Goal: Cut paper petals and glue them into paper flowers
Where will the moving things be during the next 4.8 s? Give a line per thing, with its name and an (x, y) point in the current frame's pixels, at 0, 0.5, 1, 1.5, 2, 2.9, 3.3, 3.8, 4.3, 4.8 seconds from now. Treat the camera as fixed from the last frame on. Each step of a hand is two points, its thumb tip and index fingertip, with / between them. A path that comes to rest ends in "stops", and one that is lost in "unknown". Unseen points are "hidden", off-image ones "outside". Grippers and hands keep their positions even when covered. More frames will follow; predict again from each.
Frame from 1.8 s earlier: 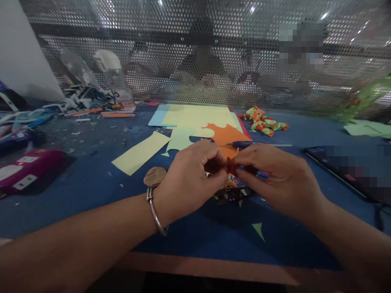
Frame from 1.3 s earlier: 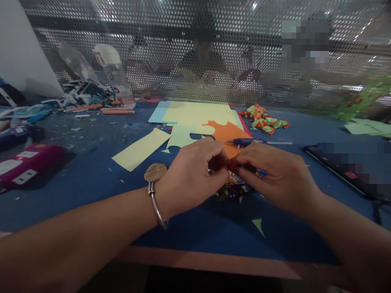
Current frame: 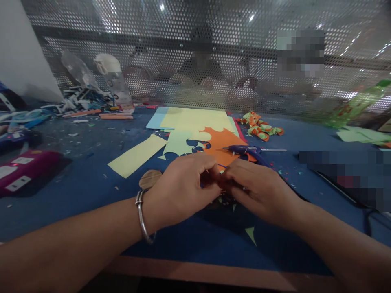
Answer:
small orange paper flower: (222, 177) (222, 177) (223, 178) (223, 178) (222, 178) (221, 178) (220, 172) (212, 157) (210, 155) (209, 153)
blue hot glue gun: (246, 151) (246, 151) (246, 151) (246, 151) (246, 151) (246, 151) (246, 151) (245, 149) (245, 149) (246, 142)
left hand: (212, 183)/(214, 185) (211, 183)/(220, 184) (211, 181)/(217, 182) (214, 181)/(220, 182) (212, 180)/(219, 182) (210, 180)/(213, 182) (208, 175)/(212, 177) (205, 159)/(204, 160) stops
right hand: (227, 182)/(227, 190) (229, 183)/(226, 190) (229, 180)/(225, 187) (230, 181)/(229, 190) (228, 180)/(225, 186) (228, 179)/(226, 190) (227, 175)/(222, 179) (246, 156)/(253, 152) (245, 156)/(257, 152) (249, 150)/(261, 147)

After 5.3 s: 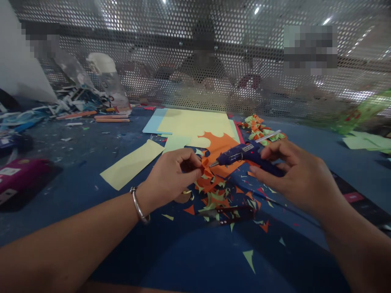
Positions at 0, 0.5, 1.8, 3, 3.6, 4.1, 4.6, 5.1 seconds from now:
small orange paper flower: (206, 167) (207, 168) (207, 171) (206, 169) (204, 159) (201, 152) stops
blue hot glue gun: (246, 155) (245, 154) (245, 155) (248, 152) (244, 162) (242, 168) stops
left hand: (198, 171)/(198, 172) (199, 172)/(199, 173) (201, 174)/(200, 174) (201, 170)/(198, 170) (202, 161)/(196, 159) (201, 154)/(195, 155) (196, 157)/(195, 157) (196, 158)/(196, 158)
right hand: (252, 167)/(263, 161) (252, 167)/(263, 164) (258, 165)/(268, 168) (257, 164)/(271, 167) (246, 168)/(256, 167) (201, 204)/(196, 204) (193, 200)/(195, 199) (197, 193)/(197, 197)

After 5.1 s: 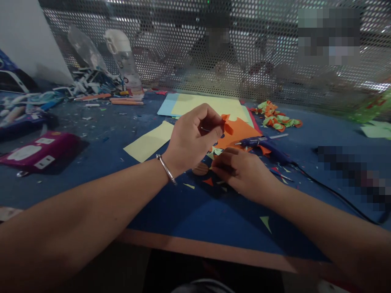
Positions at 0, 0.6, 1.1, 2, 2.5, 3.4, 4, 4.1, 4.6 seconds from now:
small orange paper flower: (227, 125) (226, 126) (226, 126) (240, 150) (240, 150) (235, 146) (235, 142) stops
small pale green paper stem: hidden hidden (221, 154) (247, 151) (247, 152) (242, 144) (240, 137) (243, 138) (247, 138)
left hand: (219, 130)/(221, 127) (221, 130)/(220, 128) (221, 132)/(220, 129) (229, 149)/(232, 148) (229, 150)/(233, 151) (229, 147)/(227, 145) (230, 142)/(226, 140) (231, 144)/(228, 141) (235, 140)/(228, 137)
right hand: (216, 166)/(215, 170) (221, 173)/(212, 171) (231, 169)/(224, 169) (241, 155)/(246, 155) (243, 153)/(245, 158) (244, 145)/(243, 148) (239, 150)/(236, 152) (239, 149)/(238, 153) (244, 149)/(242, 154)

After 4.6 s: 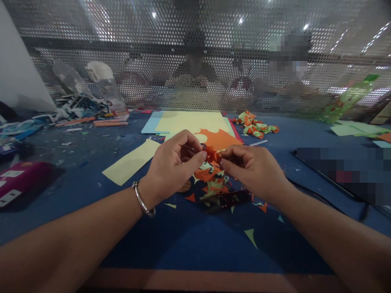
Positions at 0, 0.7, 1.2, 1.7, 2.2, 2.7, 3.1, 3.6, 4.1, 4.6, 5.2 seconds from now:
small orange paper flower: (211, 155) (214, 153) (255, 123) hidden hidden hidden hidden hidden hidden hidden hidden
small pale green paper stem: (221, 151) (224, 151) (260, 121) hidden hidden hidden hidden hidden hidden hidden hidden
brown cardboard petal template: hidden hidden hidden hidden (146, 193) (146, 193) (146, 193) (150, 187) (223, 171) (225, 174) (228, 173)
left hand: (208, 154)/(201, 153) (196, 151)/(201, 151) (199, 152)/(201, 152) (194, 147)/(195, 146) (192, 170)/(188, 171) (194, 189)/(197, 186) (173, 163)/(168, 162) (149, 192)/(156, 180) (222, 177)/(212, 162) (182, 144)/(186, 133) (184, 132)/(180, 125)
right hand: (219, 162)/(219, 166) (228, 156)/(228, 162) (262, 122)/(262, 125) (253, 143)/(255, 148) (250, 158)/(251, 155) (253, 156)/(255, 155) (260, 156)/(262, 157) (261, 158)/(265, 159) (232, 168)/(239, 177) (232, 173)/(236, 178) (234, 173)/(237, 176)

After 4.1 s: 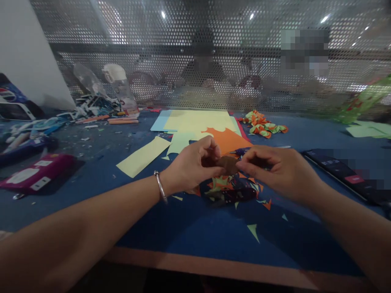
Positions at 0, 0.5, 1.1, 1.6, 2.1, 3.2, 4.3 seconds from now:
brown cardboard petal template: (228, 165) (230, 170) (233, 169) (236, 159) (229, 166) (230, 166) (215, 156)
light green paper sheet with cutouts: (184, 141) (185, 143) (189, 135) (217, 152) (210, 162) (210, 152) (195, 138)
left hand: (226, 173)/(218, 159) (189, 141)/(192, 131) (191, 130)/(187, 123) (220, 141)/(213, 138) (213, 145)/(213, 143) (203, 128)/(222, 141) (224, 157)/(220, 148)
right hand: (237, 165)/(243, 174) (237, 170)/(241, 175) (238, 170)/(242, 173) (242, 158)/(246, 162) (233, 161)/(240, 163) (232, 163)/(240, 167) (244, 152)/(249, 157)

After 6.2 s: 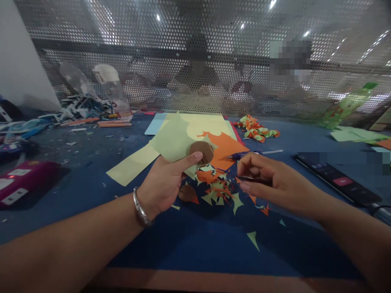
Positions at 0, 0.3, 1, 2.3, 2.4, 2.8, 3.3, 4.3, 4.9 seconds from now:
brown cardboard petal template: (200, 153) (207, 155) (214, 159) (215, 162) (215, 162) (213, 162) (213, 163) (217, 170) (219, 172)
light green paper sheet with cutouts: (174, 141) (177, 145) (183, 150) (187, 145) (187, 145) (188, 143) (191, 142) (204, 148) (215, 143)
dark thread snips: (247, 179) (235, 159) (235, 159) (238, 157) (239, 157) (239, 158) (238, 158) (245, 153) (247, 160)
left hand: (207, 149)/(200, 135) (212, 154)/(206, 140) (218, 158)/(215, 155) (221, 161)/(216, 142) (222, 163)/(217, 142) (221, 163)/(220, 156) (220, 164)/(218, 160) (225, 170)/(223, 175) (234, 171)/(231, 169)
right hand: (239, 184)/(242, 181) (240, 159)/(242, 175) (236, 155)/(242, 176) (238, 156)/(239, 173) (238, 156)/(237, 172) (237, 157)/(239, 173) (236, 158)/(236, 173) (236, 160)/(237, 168) (231, 168)/(234, 175)

